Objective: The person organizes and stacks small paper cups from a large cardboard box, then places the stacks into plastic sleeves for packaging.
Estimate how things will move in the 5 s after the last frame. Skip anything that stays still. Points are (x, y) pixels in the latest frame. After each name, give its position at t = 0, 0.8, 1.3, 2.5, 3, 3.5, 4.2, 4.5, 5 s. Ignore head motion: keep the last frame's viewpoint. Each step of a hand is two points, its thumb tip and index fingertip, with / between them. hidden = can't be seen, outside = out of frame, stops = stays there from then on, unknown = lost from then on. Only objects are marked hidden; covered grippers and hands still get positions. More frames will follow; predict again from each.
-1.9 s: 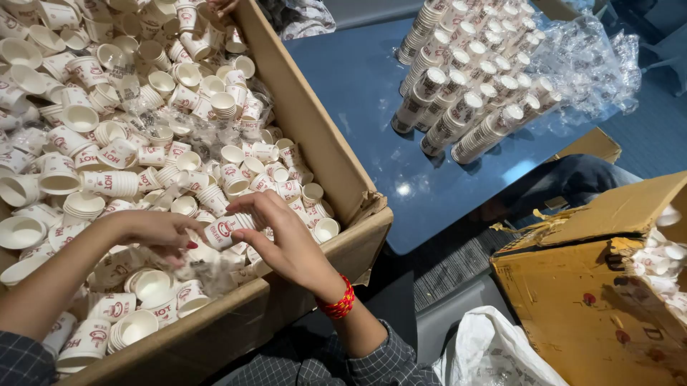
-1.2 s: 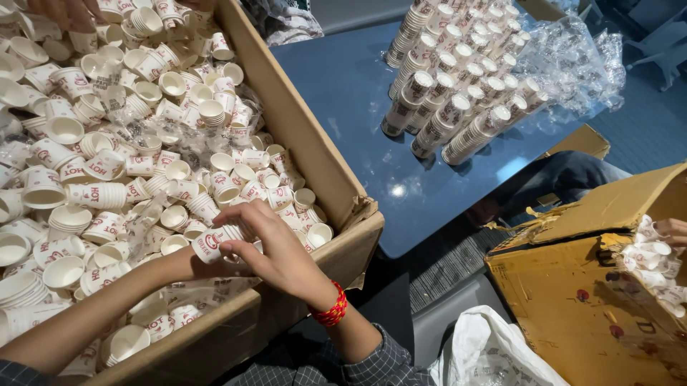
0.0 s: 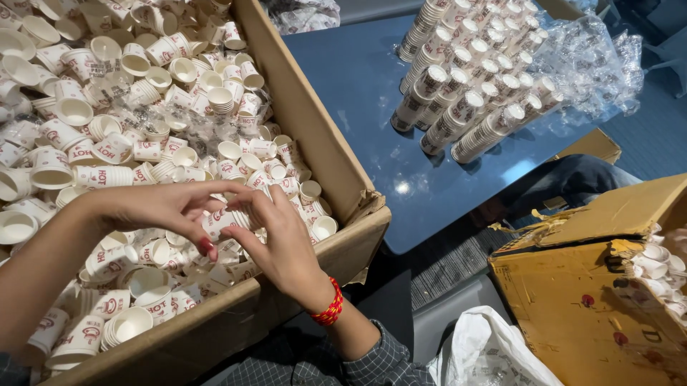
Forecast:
stack of white paper cups: (231, 221) (228, 230) (228, 230) (254, 198) (246, 218) (253, 227) (255, 189) (242, 197) (247, 192)
white paper cup with red print: hidden hidden hidden hidden hidden hidden (196, 193) (195, 188) (206, 183)
left hand: (204, 243)/(247, 193) (206, 215)/(206, 221) (216, 293)/(242, 260) (228, 188)/(254, 191) (217, 286)/(237, 253) (228, 291)/(253, 264) (206, 154)/(220, 162) (203, 145)/(217, 150) (201, 142)/(215, 149)
right hand: (224, 230)/(236, 201) (219, 238)/(226, 212) (220, 240)/(227, 212) (255, 208)/(252, 188) (233, 227)/(247, 198) (239, 237)/(252, 207) (254, 213)/(249, 181) (243, 212)/(241, 186) (247, 207)/(247, 181)

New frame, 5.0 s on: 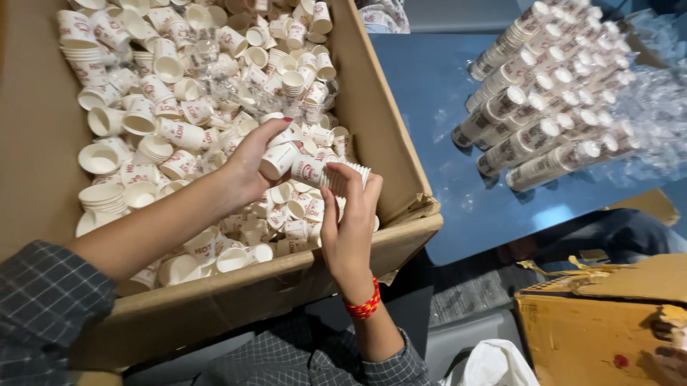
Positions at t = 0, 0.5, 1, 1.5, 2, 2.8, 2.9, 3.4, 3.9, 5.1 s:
stack of white paper cups: (331, 175) (332, 175) (314, 180) (336, 167) (326, 160) (328, 162) (325, 162) (333, 157) (340, 161) (339, 147)
white paper cup with red print: (279, 160) (286, 164) (294, 176) hidden hidden hidden hidden hidden hidden hidden
white paper cup with red print: hidden hidden hidden hidden hidden (285, 130) (283, 133) (287, 95) (310, 119) hidden
left hand: (285, 121)/(293, 130) (291, 122)/(304, 135) (272, 135)/(278, 134) (306, 152)/(320, 147) (284, 201)/(281, 198) (288, 110)/(302, 123) (292, 114)/(307, 127) (284, 91)/(304, 104) (320, 131)/(333, 127) (263, 202)/(255, 197)
right hand: (327, 188)/(334, 164) (327, 192)/(331, 169) (307, 197)/(315, 166) (337, 207)/(338, 155) (343, 191)/(352, 155) (339, 187)/(354, 150) (337, 188)/(354, 151) (342, 185)/(360, 150) (347, 186)/(362, 151) (352, 181)/(371, 147)

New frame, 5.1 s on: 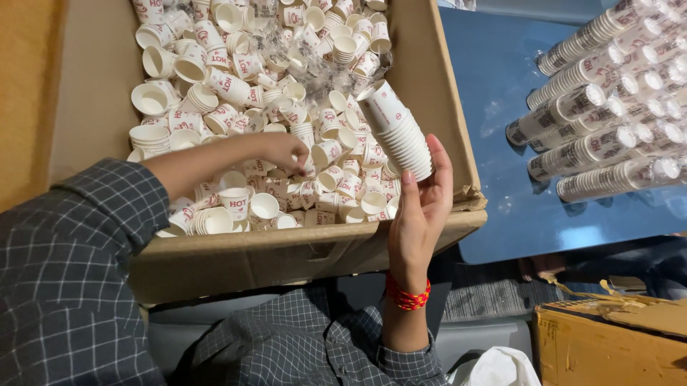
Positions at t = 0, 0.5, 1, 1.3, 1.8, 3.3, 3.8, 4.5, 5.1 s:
stack of white paper cups: (397, 131) (382, 136) (396, 126) (393, 125) (390, 126) (543, 251) (538, 242) stops
white paper cup with red print: (305, 165) (346, 101) (380, 98) hidden hidden hidden hidden hidden hidden
left hand: (301, 176)/(294, 169) (328, 121)/(309, 118) (354, 126)/(387, 57) (322, 178)/(342, 146) (318, 175)/(340, 166) (519, 240)/(586, 227) (538, 245)/(596, 212) (359, 191)/(386, 167) (480, 188)/(491, 164)
right hand: (405, 170)/(432, 136) (396, 173)/(413, 135) (405, 170)/(429, 134) (405, 169)/(426, 134) (401, 171)/(422, 135) (488, 255)/(534, 237) (482, 245)/(516, 242) (582, 294)/(623, 301) (513, 276)/(552, 263)

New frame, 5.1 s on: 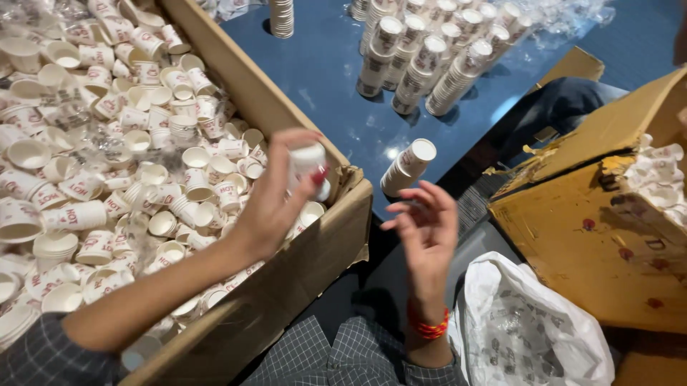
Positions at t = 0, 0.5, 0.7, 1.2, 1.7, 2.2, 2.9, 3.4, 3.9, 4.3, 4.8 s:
white paper cup with red print: (308, 169) (450, 155) (425, 143) (419, 152) hidden hidden hidden hidden hidden hidden hidden
white paper cup with red print: hidden hidden hidden hidden hidden hidden (288, 174) (433, 199) (434, 159) (414, 164) hidden
left hand: (313, 172)/(315, 142) (361, 249)/(362, 191) (358, 253)/(367, 205) (279, 193)/(298, 173) (290, 238)/(294, 213) (295, 231)/(299, 205) (294, 171)/(304, 158) (336, 220)/(344, 207) (281, 176)/(277, 159) (293, 217)/(285, 204) (278, 217)/(281, 206)
right hand: (401, 215)/(423, 182) (427, 155)/(464, 133) (409, 142)/(432, 125) (393, 164)/(422, 150) (379, 186)/(408, 173) (410, 196)/(479, 169) (349, 237)/(379, 195) (403, 192)/(447, 180) (413, 155)/(436, 143) (394, 173)/(419, 158) (377, 187)/(408, 168)

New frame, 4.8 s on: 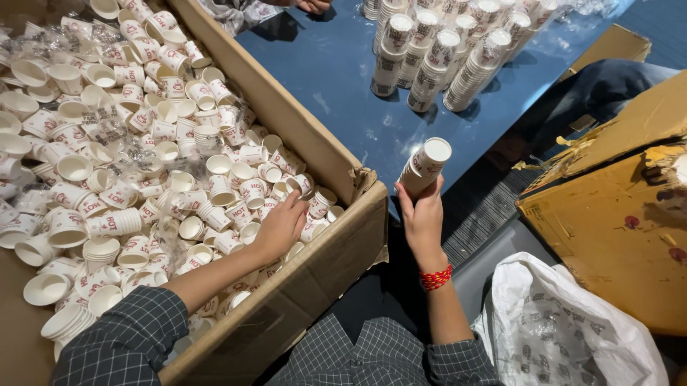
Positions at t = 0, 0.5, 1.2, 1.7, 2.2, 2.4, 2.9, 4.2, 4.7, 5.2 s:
stack of white paper cups: (422, 169) (442, 167) stops
clear plastic sleeve: hidden hidden (586, 267) (462, 268) (458, 304) (445, 319) (458, 341) (436, 354) (427, 351) (466, 289)
left hand: (302, 216)/(305, 206) (302, 213)/(305, 204) (350, 228)/(354, 207) (442, 340)/(431, 268) (445, 281)/(440, 276) (424, 278)/(419, 276) (443, 288)/(435, 288) (437, 328)/(436, 289) (418, 275)/(427, 278) (442, 209)/(439, 215)
right hand: (399, 185)/(431, 165) (539, 302)/(544, 303) (616, 280)/(620, 276) (505, 260)/(507, 255) (519, 295)/(523, 286) (547, 364)/(543, 357) (515, 286)/(515, 269) (454, 289)/(439, 269) (461, 281)/(452, 256) (465, 218)/(453, 218)

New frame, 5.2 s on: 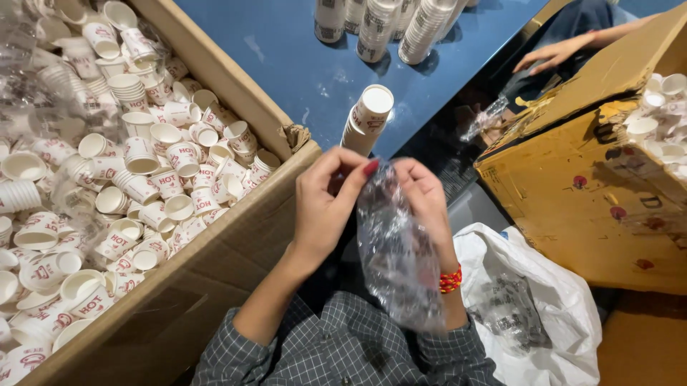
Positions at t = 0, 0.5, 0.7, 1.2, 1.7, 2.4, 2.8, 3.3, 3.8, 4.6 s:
stack of white paper cups: (365, 123) (365, 123) (365, 123) (365, 123) (414, 182) (353, 242) (393, 259) (427, 288) (402, 297) (392, 240)
clear plastic sleeve: (395, 247) (368, 107) (382, 104) (391, 102) (419, 191) (362, 243) (398, 255) (422, 272) (400, 289) (391, 242)
left hand: (370, 163)/(368, 170) (386, 93)/(358, 81) (354, 98)/(351, 103) (356, 126)/(352, 122) (364, 148)/(370, 138) (345, 164)/(338, 159) (341, 170)/(345, 162) (376, 185)/(376, 183) (365, 175)/(369, 168) (418, 239)/(402, 201)
right hand: (397, 174)/(387, 175) (397, 93)/(396, 97) (394, 111)/(393, 110) (392, 128)/(395, 129) (412, 148)/(402, 144) (400, 174)/(364, 181) (404, 171)/(372, 186) (419, 206)/(408, 223) (420, 247)/(404, 242) (405, 168)/(418, 164)

